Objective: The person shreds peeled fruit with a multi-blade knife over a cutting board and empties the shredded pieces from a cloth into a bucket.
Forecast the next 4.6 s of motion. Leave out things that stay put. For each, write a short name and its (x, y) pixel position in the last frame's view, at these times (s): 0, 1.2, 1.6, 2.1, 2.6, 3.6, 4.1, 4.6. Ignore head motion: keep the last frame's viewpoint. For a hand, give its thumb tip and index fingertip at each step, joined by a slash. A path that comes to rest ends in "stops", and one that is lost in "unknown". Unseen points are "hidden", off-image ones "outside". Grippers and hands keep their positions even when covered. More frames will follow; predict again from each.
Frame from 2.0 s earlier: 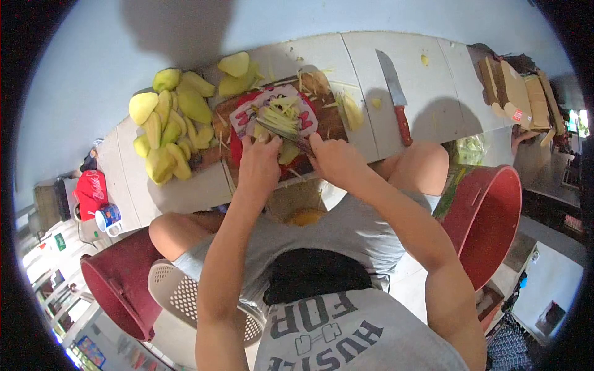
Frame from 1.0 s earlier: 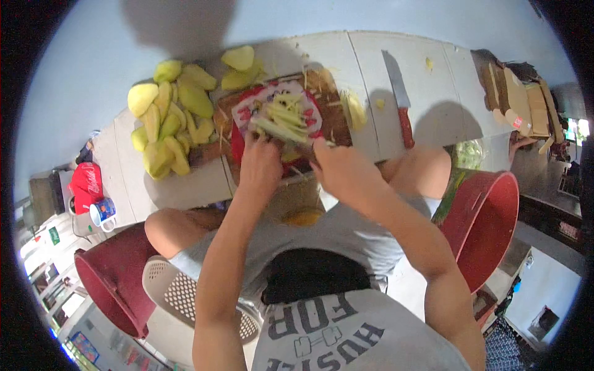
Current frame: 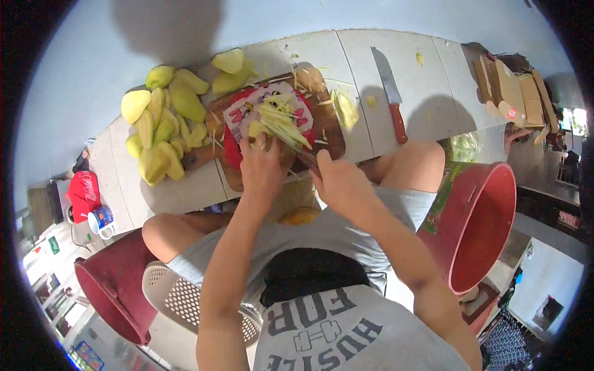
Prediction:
multi-blade knife with brown handle: (295, 147) (287, 150) (285, 151) (285, 150) (281, 153) (276, 144) (270, 147) (272, 147)
left hand: (288, 161)/(276, 138) (281, 166)/(275, 140) (282, 162)/(278, 140) (280, 166)/(275, 144) (278, 165)/(273, 146) (272, 163)/(272, 150) stops
right hand: (314, 172)/(326, 166) (302, 172)/(312, 163) (299, 177)/(311, 166) (295, 169)/(306, 159) (294, 177)/(306, 165) (293, 168)/(303, 160) stops

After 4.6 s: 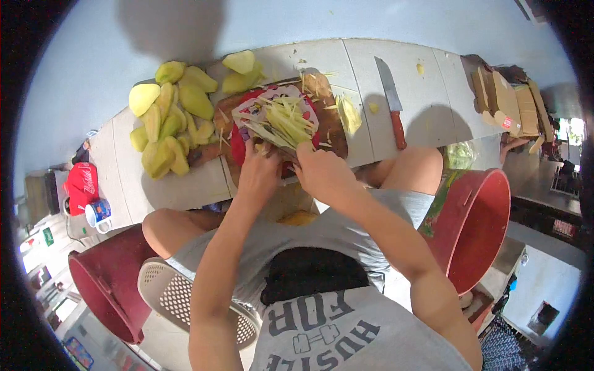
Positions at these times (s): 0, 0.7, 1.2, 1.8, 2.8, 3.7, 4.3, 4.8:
multi-blade knife with brown handle: (280, 146) (288, 153) (286, 155) (291, 158) (284, 163) (280, 167) stops
left hand: (276, 163)/(282, 153) (275, 169)/(278, 157) (274, 165)/(279, 154) (271, 170)/(279, 156) (265, 168)/(273, 155) (261, 171)/(268, 162) (256, 169)/(262, 157) (257, 171)/(261, 162)
right hand: (297, 166)/(308, 156) (306, 173)/(313, 164) (302, 171)/(308, 161) (306, 174)/(313, 163) (302, 186)/(312, 175) (297, 187)/(306, 177) (295, 187)/(304, 177) (292, 188)/(302, 177)

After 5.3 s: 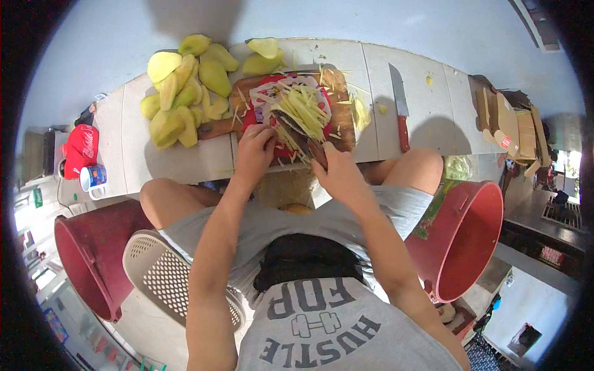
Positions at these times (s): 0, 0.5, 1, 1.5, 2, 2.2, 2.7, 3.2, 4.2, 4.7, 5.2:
multi-blade knife with brown handle: (302, 136) (292, 147) (289, 145) (293, 145) (291, 142) (294, 138) (312, 133) (334, 149) (336, 90) (318, 82) (314, 64)
left hand: (273, 138)/(273, 132) (271, 143)/(275, 138) (270, 143)/(274, 136) (276, 141)/(278, 129) (274, 143)/(278, 132) (275, 139)/(277, 127) (280, 155)/(293, 134) (277, 129)/(295, 106) (304, 135)/(286, 96) (267, 143)/(254, 142) (271, 120)/(270, 121)
right hand: (314, 162)/(324, 155) (305, 168)/(315, 159) (304, 169)/(313, 162) (305, 167)/(317, 160) (302, 164)/(314, 157) (306, 161)/(317, 152) (331, 162)/(337, 146) (355, 182)/(359, 165) (339, 122)/(347, 111) (326, 117)/(329, 107) (325, 108)/(332, 94)

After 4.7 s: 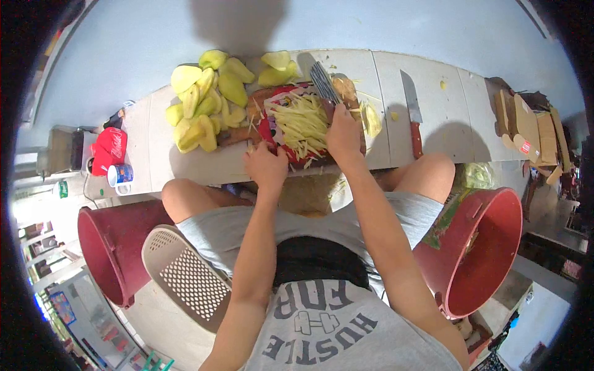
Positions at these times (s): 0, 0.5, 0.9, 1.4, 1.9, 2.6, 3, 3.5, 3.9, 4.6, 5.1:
multi-blade knife with brown handle: (326, 91) (320, 74) (382, 71) (546, 241) (511, 254) (499, 239) (495, 233) (489, 238) (486, 239) (490, 236) (494, 232)
red-edged cartoon print cloth: (295, 124) (295, 118) (326, 113) (495, 208) (482, 231) (320, 89) (290, 119) stops
bunch of shredded green mango: (301, 123) (304, 119) (354, 117) (517, 238) (486, 261) (486, 261) hidden hidden hidden hidden hidden
few loose mango strips: hidden hidden hidden (443, 128) (443, 128) (443, 128) (443, 128) (439, 113) (455, 116) (448, 155) (442, 166)
left hand: (279, 149)/(268, 149) (280, 128)/(279, 128) (316, 124)/(316, 119) (503, 229)/(506, 217) (492, 242)/(490, 240) (327, 95)/(327, 82) (369, 129)/(371, 117) (435, 134)/(437, 114) (446, 136)/(460, 124) (439, 166)/(446, 148) (436, 162)/(435, 158)
right hand: (334, 124)/(337, 115) (332, 115)/(339, 102) (382, 108)/(392, 97) (523, 248)/(532, 246) (495, 261)/(499, 263) (487, 249)/(492, 250) (482, 249)/(490, 244) (481, 246)/(486, 244) (476, 246)/(483, 243) (481, 243)/(486, 241) (482, 246)/(490, 243)

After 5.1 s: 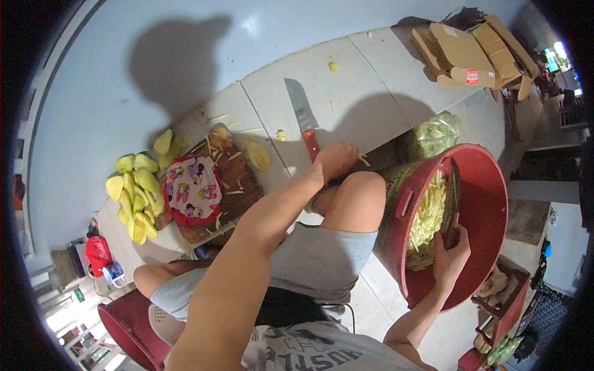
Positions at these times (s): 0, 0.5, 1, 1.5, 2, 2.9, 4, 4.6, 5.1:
multi-blade knife with brown handle: (452, 211) (466, 220) (481, 223) (187, 200) (199, 194) (185, 212) (183, 220) (180, 219) (183, 208)
peeled green mango piece: (163, 142) (163, 142) (163, 142) (163, 142) (154, 142) (186, 204) (188, 204) (188, 204) (192, 202)
few loose mango strips: (360, 159) (479, 160) hidden hidden hidden hidden hidden hidden hidden
left hand: (352, 158)/(350, 153) (474, 176)/(476, 160) (236, 166)/(238, 162) (156, 170)/(151, 166) (139, 145)/(139, 143) (181, 217)/(172, 203) stops
right hand: (439, 235)/(450, 227) (452, 236)/(463, 231) (464, 234)/(474, 233) (198, 221)/(205, 209) (209, 214)/(218, 207) (192, 230)/(205, 219) (192, 243)/(202, 233) (192, 245)/(201, 237) (195, 227)/(202, 221)

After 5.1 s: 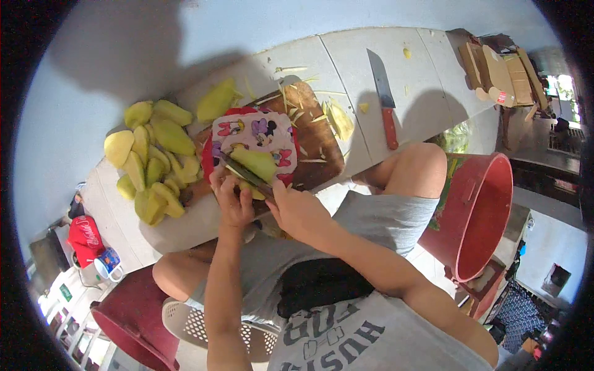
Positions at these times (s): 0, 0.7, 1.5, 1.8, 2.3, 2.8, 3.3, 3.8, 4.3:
multi-blade knife with brown handle: (251, 178) (267, 206) (261, 198) (259, 203) (260, 187) (279, 192) (326, 195) (350, 201) (292, 175)
peeled green mango piece: (251, 169) (252, 170) (254, 169) (253, 169) (255, 165) (257, 170) (263, 173) (266, 173) (256, 173)
left hand: (245, 188)/(235, 174) (252, 190)/(235, 168) (254, 190)/(234, 169) (247, 190)/(242, 175) (244, 182)/(234, 171) (246, 184)/(234, 171) (271, 179)/(252, 161) (287, 185)/(282, 162) (262, 199)/(256, 182)
right hand: (269, 204)/(282, 195) (291, 239)/(309, 233) (285, 227)/(300, 219) (282, 234)/(296, 222) (277, 204)/(290, 194) (295, 222)/(308, 211) (341, 227)/(350, 218) (359, 230)/(366, 224) (304, 192)/(315, 180)

